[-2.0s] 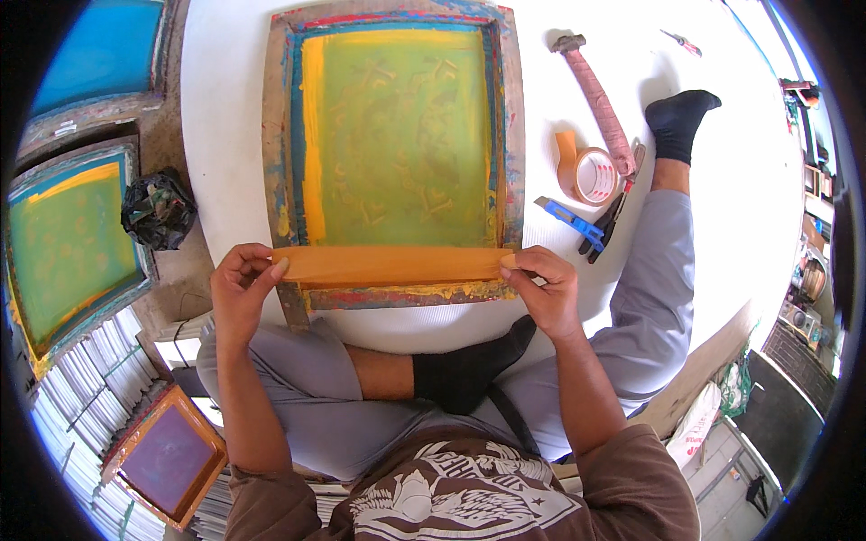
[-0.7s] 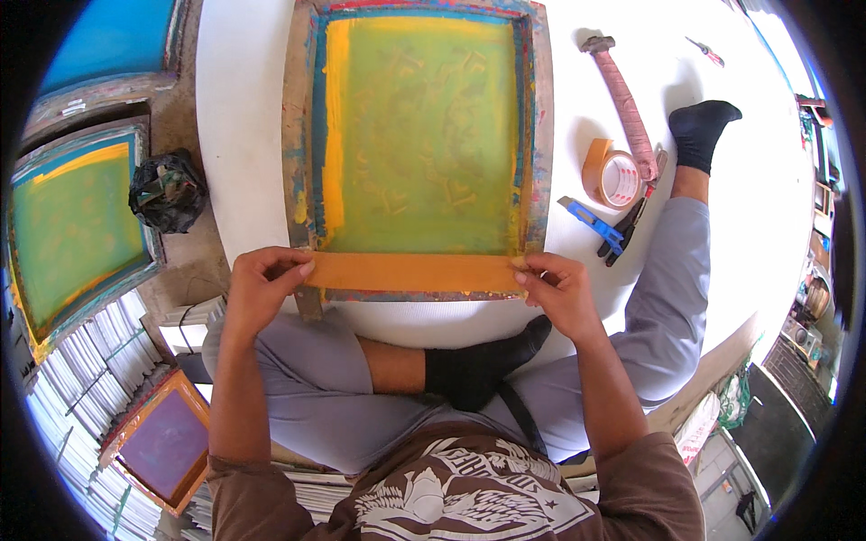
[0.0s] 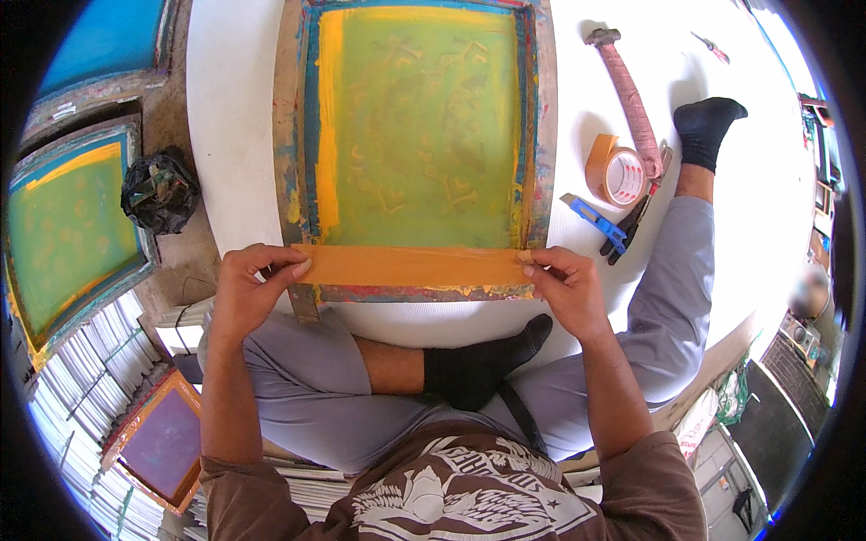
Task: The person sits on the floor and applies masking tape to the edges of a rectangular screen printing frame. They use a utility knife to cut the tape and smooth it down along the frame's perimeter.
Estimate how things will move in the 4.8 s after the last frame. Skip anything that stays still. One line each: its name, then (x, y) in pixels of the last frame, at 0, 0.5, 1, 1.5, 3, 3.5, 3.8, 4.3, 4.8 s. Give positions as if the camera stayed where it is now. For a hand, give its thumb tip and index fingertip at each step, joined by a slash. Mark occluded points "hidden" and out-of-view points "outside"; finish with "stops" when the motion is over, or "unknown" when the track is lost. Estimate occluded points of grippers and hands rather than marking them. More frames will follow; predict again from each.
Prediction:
strip of brown tape: (413, 265) (417, 265) (412, 267) (414, 276) (412, 280) (414, 279) (418, 278) (425, 275) (424, 252)
left hand: (299, 265)/(298, 256) (303, 264)/(300, 256) (304, 272)/(305, 261) (311, 281)/(313, 268) (309, 286)/(310, 280) (301, 286)/(309, 281) (310, 289)/(313, 268) (398, 300)/(407, 275) (384, 277)/(388, 258)
right hand: (528, 270)/(525, 258) (529, 272)/(526, 260) (525, 269)/(517, 257) (528, 275)/(518, 265) (524, 283)/(511, 277) (527, 284)/(512, 278) (522, 286)/(519, 268) (452, 299)/(453, 268) (474, 271)/(475, 254)

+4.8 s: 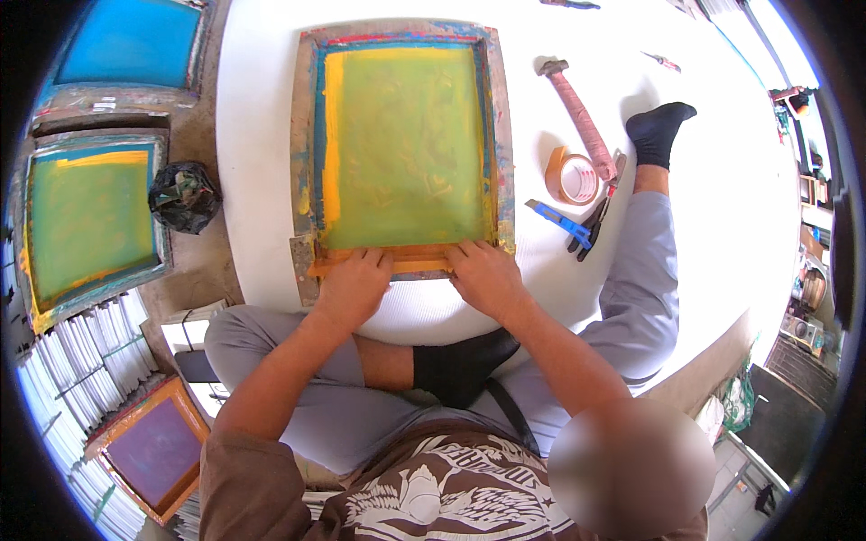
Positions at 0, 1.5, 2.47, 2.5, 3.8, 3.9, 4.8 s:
strip of brown tape: (413, 258) (400, 222) stops
left hand: (378, 280)/(381, 263) (345, 259)/(333, 222) (358, 262)/(335, 216) (364, 263)/(340, 216) (389, 275)/(353, 228) (394, 279)/(367, 231) (368, 261)/(342, 234)
right hand: (457, 276)/(457, 260) (470, 240)/(466, 202) (477, 256)/(484, 208) (475, 257)/(484, 207) (452, 263)/(464, 215) (452, 262)/(466, 215) (465, 258)/(471, 220)

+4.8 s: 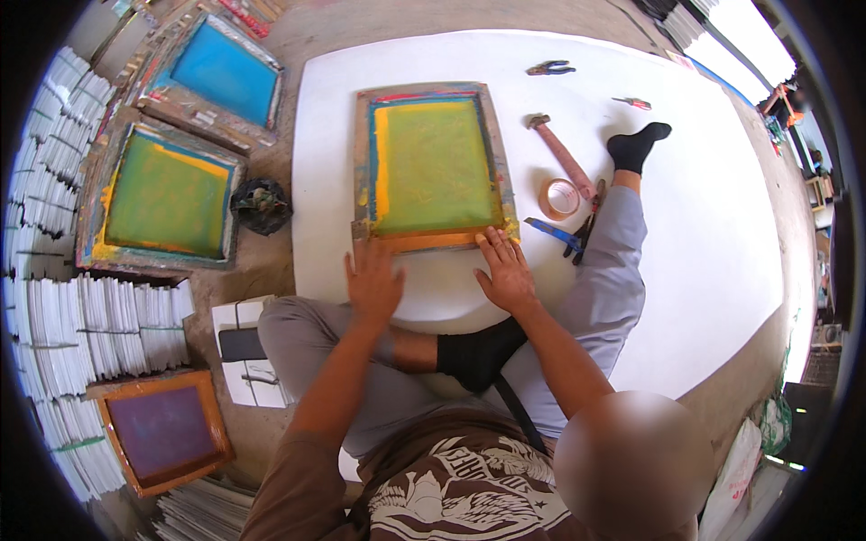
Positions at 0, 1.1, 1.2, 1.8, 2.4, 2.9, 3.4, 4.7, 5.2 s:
strip of brown tape: (432, 241) (459, 242) (459, 242) (449, 241) (445, 241) (448, 241) (439, 241) stops
blue utility knife: (555, 233) (391, 243) (389, 243) hidden hidden (391, 230) (375, 236) (389, 244) (392, 253)
left hand: (403, 268)/(384, 245) (369, 254)/(365, 254) stops
right hand: (480, 269)/(483, 236) (406, 253)/(405, 248) (406, 253)/(405, 249) (395, 257)/(397, 256) (383, 254)/(391, 254) (388, 242)/(396, 238) (373, 252)/(373, 253) (398, 251)/(406, 242) (384, 261)/(386, 256)

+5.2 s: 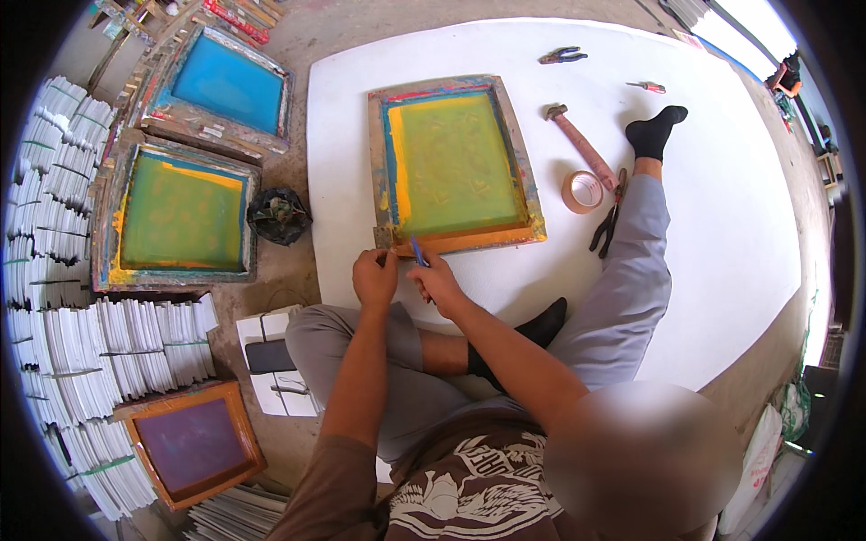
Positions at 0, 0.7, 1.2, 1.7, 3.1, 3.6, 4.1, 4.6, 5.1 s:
blue utility knife: (419, 256) (417, 266) (411, 270) (417, 259) (393, 220) (390, 220) (386, 222) (414, 230) (419, 245)
right hand: (411, 264)/(412, 258) (420, 273)/(417, 283) (414, 277)/(414, 285) (426, 269)/(429, 255) (403, 246)/(409, 245) (400, 244)/(406, 244) (398, 243)/(407, 240) (410, 243)/(414, 250) (406, 264)/(406, 247)

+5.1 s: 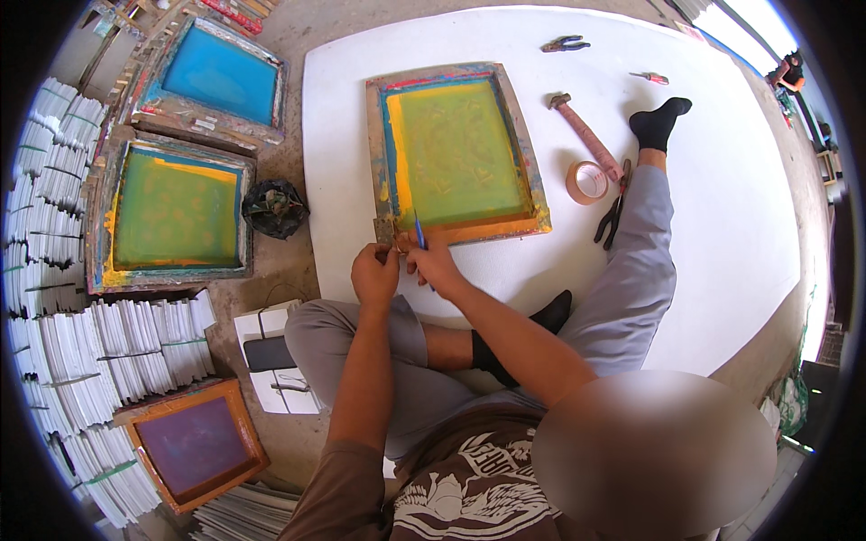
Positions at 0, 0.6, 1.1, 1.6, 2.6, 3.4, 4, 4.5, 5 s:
blue utility knife: (421, 235) (418, 257) (409, 256) (409, 255) (414, 254) (411, 254) (410, 254) (412, 259) (435, 263)
right hand: (409, 256)/(408, 237) (413, 266)/(417, 261) (409, 269)/(409, 266) (411, 267)/(411, 268) (418, 262)/(418, 247) (415, 262)/(415, 250) (415, 262)/(414, 250) (419, 267)/(417, 253) (437, 271)/(436, 255)

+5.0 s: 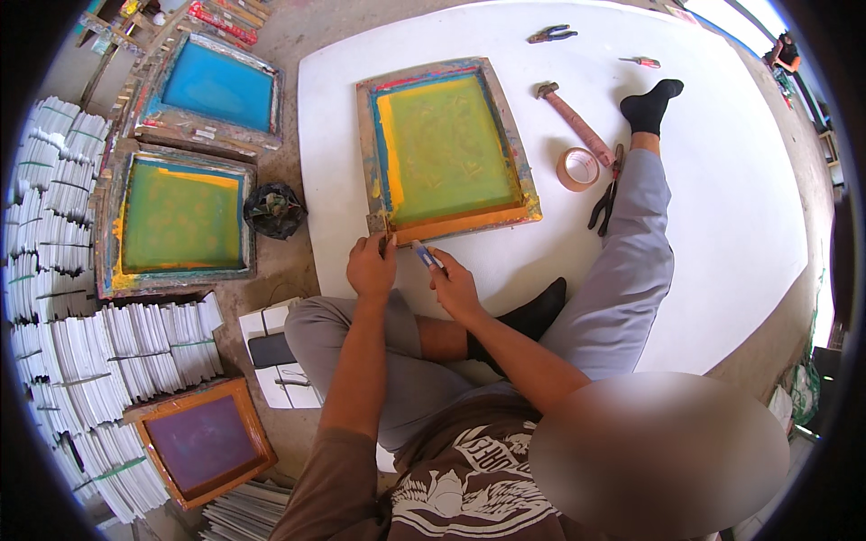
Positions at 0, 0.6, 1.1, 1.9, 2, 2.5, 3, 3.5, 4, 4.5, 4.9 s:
blue utility knife: (428, 257) (430, 255) (422, 249) (427, 248) (425, 249) (424, 251) (423, 264) (443, 285) (443, 285) (443, 285) hidden
left hand: (387, 242)/(382, 239) (393, 252)/(385, 242) (389, 254)/(388, 253) (357, 226)/(351, 237) (368, 231)/(361, 237) (387, 240)/(380, 244) (376, 228)/(368, 226) (373, 221)/(362, 215) (378, 224)/(365, 217) stops
right hand: (430, 265)/(430, 249) (422, 265)/(432, 251) (419, 261)/(424, 234) (423, 261)/(426, 235) (423, 263)/(423, 235) (422, 264)/(425, 236) (423, 272)/(429, 257) (401, 254)/(397, 231) (395, 241)/(395, 232) (401, 249)/(395, 234) (409, 265)/(397, 237)

